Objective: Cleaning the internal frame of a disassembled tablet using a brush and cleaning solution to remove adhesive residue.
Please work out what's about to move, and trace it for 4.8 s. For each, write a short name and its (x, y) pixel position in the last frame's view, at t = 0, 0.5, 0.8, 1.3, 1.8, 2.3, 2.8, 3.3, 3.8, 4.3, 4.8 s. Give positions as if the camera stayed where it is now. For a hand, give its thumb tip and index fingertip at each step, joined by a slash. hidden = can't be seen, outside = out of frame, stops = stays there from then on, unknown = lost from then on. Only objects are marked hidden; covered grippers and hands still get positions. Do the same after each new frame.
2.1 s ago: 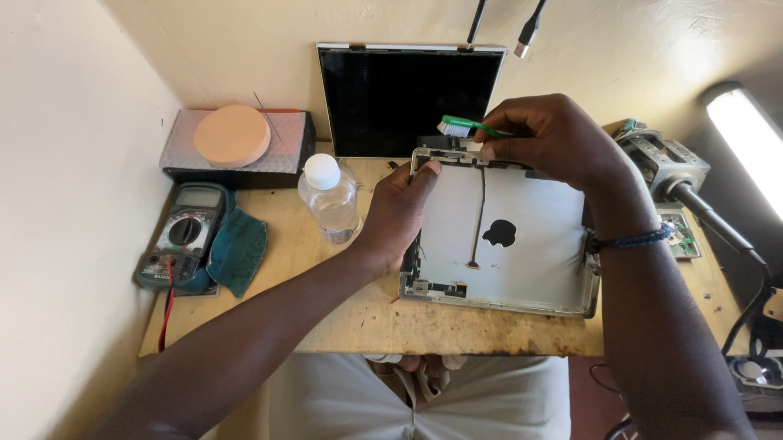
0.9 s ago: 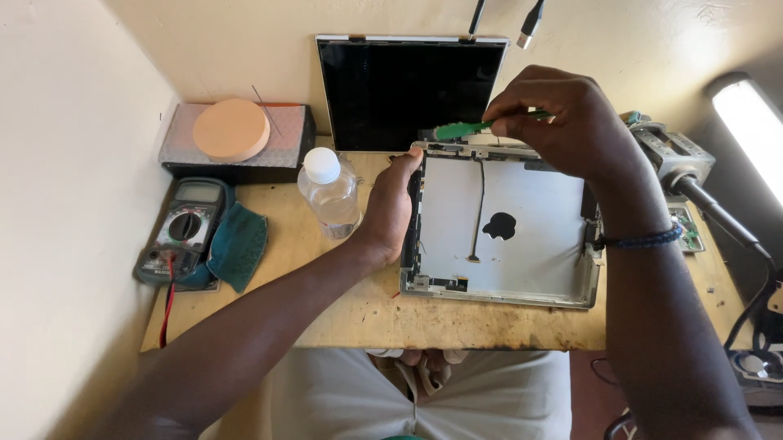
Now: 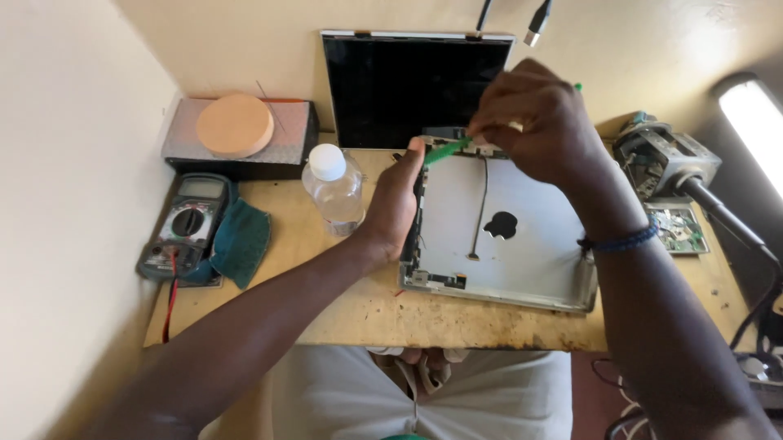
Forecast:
silver tablet back housing: (499, 226) (497, 236) (488, 242) (494, 254) stops
green toothbrush: (472, 138) (499, 121) (506, 129) (506, 138) (498, 145) (496, 148) (488, 164) (476, 171) stops
clear plastic bottle with white cap: (334, 191) (334, 191) (334, 191) (334, 191) (336, 191) (338, 191) (389, 156) (362, 127) (359, 119) stops
left hand: (416, 144)/(423, 172) (428, 155)/(405, 187) (427, 177)/(418, 152) (426, 207)/(411, 184) (445, 182)/(438, 178) (349, 230)/(364, 168) (414, 198)/(394, 129) (386, 127)/(417, 115) (388, 115)/(416, 113) (390, 113)/(422, 119) (395, 115)/(425, 119)
right hand: (469, 137)/(467, 141) (500, 120)/(503, 121) (513, 124)/(511, 124) (513, 129)/(503, 126) (507, 157)/(496, 147) (509, 157)/(495, 150) (502, 168)/(489, 161) (490, 175)/(478, 167) stops

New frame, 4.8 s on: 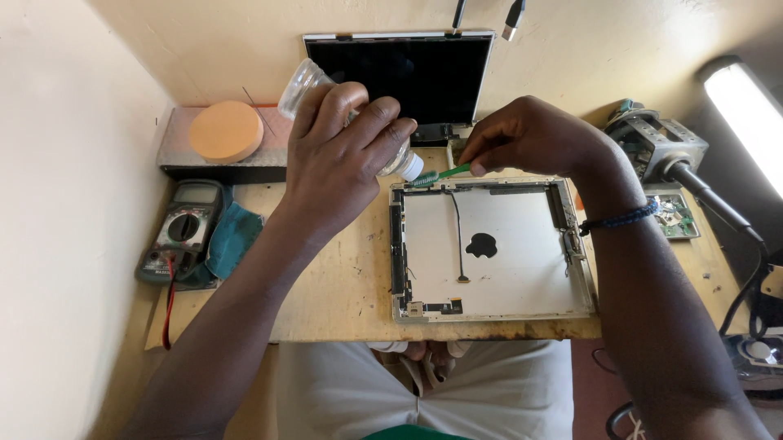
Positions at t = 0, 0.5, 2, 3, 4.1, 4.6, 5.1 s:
silver tablet back housing: (488, 248) (488, 248) (488, 248) (485, 254) (484, 245) (478, 239) (477, 235)
green toothbrush: (460, 169) (459, 169) (484, 159) (482, 152) (487, 132) (474, 166) (455, 165)
clear plastic bottle with white cap: (349, 121) (352, 123) (290, 172) stops
left hand: (376, 115)/(404, 118) (372, 119)/(410, 119) (317, 202)/(318, 156) (417, 202)/(420, 184) (435, 183)/(446, 162) (411, 165)/(421, 152) (409, 164)/(418, 149)
right hand: (473, 172)/(461, 164) (471, 172)/(459, 164) (500, 168)/(492, 156) (497, 157)/(489, 161) (503, 141)/(491, 139) (489, 157)/(479, 148) (470, 159)/(461, 148)

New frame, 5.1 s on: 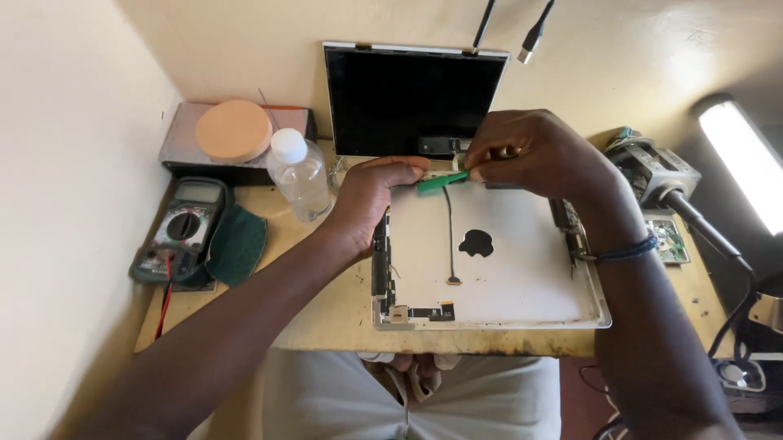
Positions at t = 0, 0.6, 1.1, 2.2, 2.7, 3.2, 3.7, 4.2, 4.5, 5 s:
silver tablet back housing: (482, 246) (473, 242) (468, 238) (438, 305) (436, 305) (439, 294) stops
green toothbrush: (465, 176) (497, 164) (478, 166) (458, 144) (456, 166) (474, 214) (455, 211) (484, 215) (506, 216) (478, 212)
left hand: (419, 173)/(427, 158) (411, 169)/(421, 158) (409, 163)/(420, 153) (424, 225)/(420, 223) (421, 232)/(411, 230) (419, 222)/(416, 218) (421, 225)/(420, 222) (420, 227)/(420, 224) (421, 227)/(419, 226) (436, 228)/(445, 219)
right hand: (480, 171)/(472, 160) (505, 163)/(500, 157) (493, 158)/(493, 155) (470, 150)/(467, 155) (469, 175)/(463, 164) (481, 206)/(472, 192) (464, 190)/(453, 190) (487, 195)/(482, 197) (505, 195)/(495, 195) (488, 205)/(487, 200)

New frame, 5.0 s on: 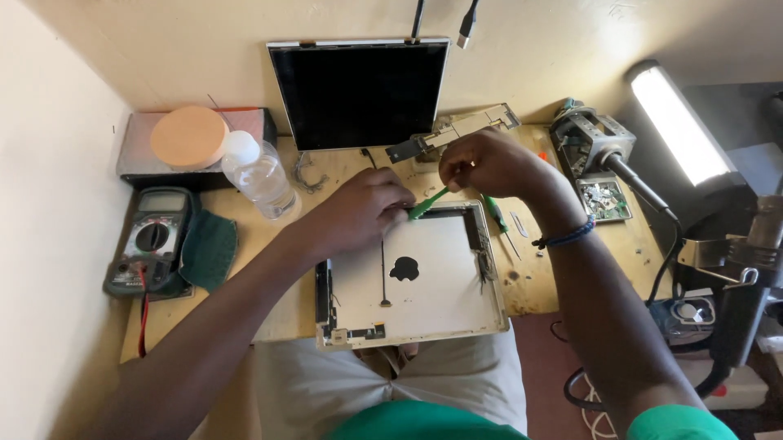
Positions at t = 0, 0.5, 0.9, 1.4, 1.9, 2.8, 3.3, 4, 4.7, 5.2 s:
silver tablet back housing: (407, 273) (400, 275) (401, 273) (401, 276) (404, 279) (401, 277) (401, 277) (433, 228) (454, 218) (440, 226)
green toothbrush: (438, 196) (475, 200) (483, 199) (442, 202) (487, 201) (488, 195) (479, 168) (538, 91) (530, 81) (464, 105)
left hand: (400, 215)/(407, 205) (404, 214)/(414, 207) (405, 215)/(414, 210) (407, 216)/(415, 211) (407, 219)/(414, 213) (403, 217)/(416, 214) (427, 216)/(422, 208) (390, 180)/(396, 181) (397, 178)/(392, 184) (382, 179)/(391, 154)
right hand: (447, 188)/(446, 184) (477, 180)/(465, 174) (490, 178)/(469, 177) (455, 184)/(443, 180) (483, 176)/(473, 178) (499, 190)/(486, 177) (483, 168)/(478, 157) (539, 94)/(541, 87) (502, 98)/(493, 96) (466, 103)/(475, 99)

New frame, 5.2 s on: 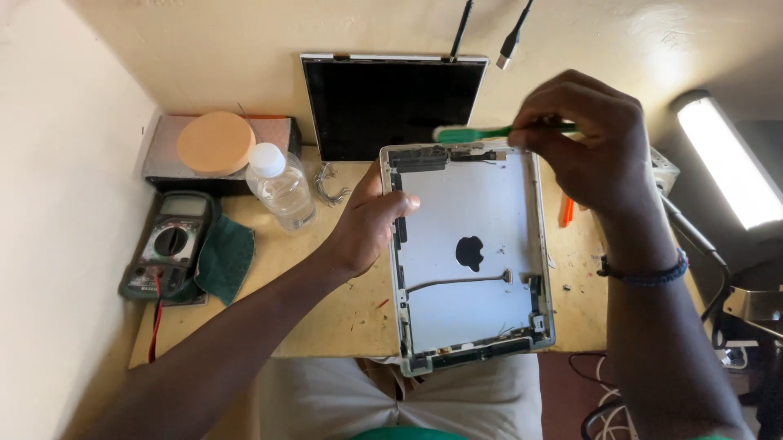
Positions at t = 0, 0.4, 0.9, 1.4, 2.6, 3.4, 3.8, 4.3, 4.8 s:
silver tablet back housing: (467, 255) (454, 259) (462, 274) (456, 270) (451, 263) (449, 251) (443, 246) (439, 230) (428, 217)
green toothbrush: (504, 131) (484, 139) (453, 150) (494, 139) (528, 125) (523, 117) (499, 120) (523, 92) (539, 109)
left hand: (410, 201)/(421, 175) (399, 204)/(418, 159) (411, 211)/(432, 164) (406, 211)/(425, 165) (397, 204)/(418, 155) (396, 200)/(413, 148) (386, 193)/(401, 141) (379, 178)/(393, 127) (368, 166)/(379, 144)
right hand: (506, 128)/(517, 125) (484, 120)/(485, 131) (466, 126)/(470, 139) (499, 121)/(496, 131) (526, 115)/(529, 121) (532, 97)/(526, 112) (524, 96)/(515, 113) (529, 75)/(515, 94) (491, 138)/(479, 108)

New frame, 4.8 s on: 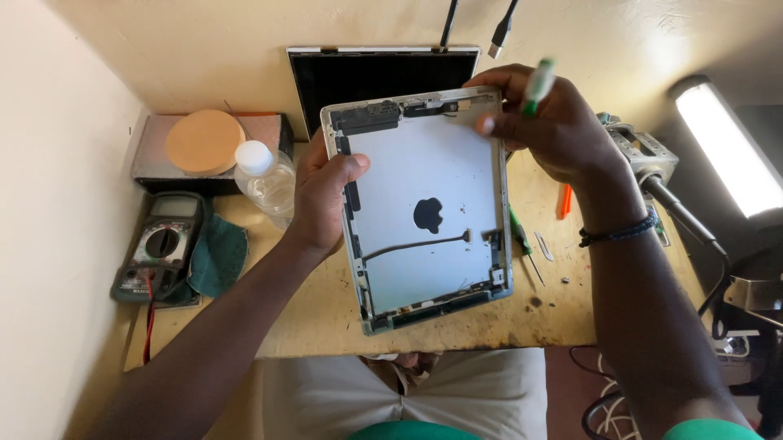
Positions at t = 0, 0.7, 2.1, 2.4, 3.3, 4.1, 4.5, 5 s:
silver tablet back housing: (422, 211) (467, 128) (536, 140) (511, 154) (434, 166) (428, 206) (428, 211) (420, 205)
green toothbrush: (533, 98) (675, 52) (697, 37) (692, 41) (611, 53) (496, 99) (477, 110) (503, 95)
left hand: (359, 161)/(369, 139) (350, 125)/(414, 148) (313, 110)/(402, 121) (296, 113)/(396, 106) (323, 134)/(419, 139) (368, 138)/(391, 131) (366, 142)/(385, 142) (358, 133)/(375, 128)
right hand: (485, 129)/(473, 98) (573, 49)/(582, 32) (600, 80)/(609, 64) (606, 53)/(615, 36) (524, 77)/(532, 55) (506, 76)/(523, 82) (493, 75)/(511, 87) (504, 69)/(521, 80)

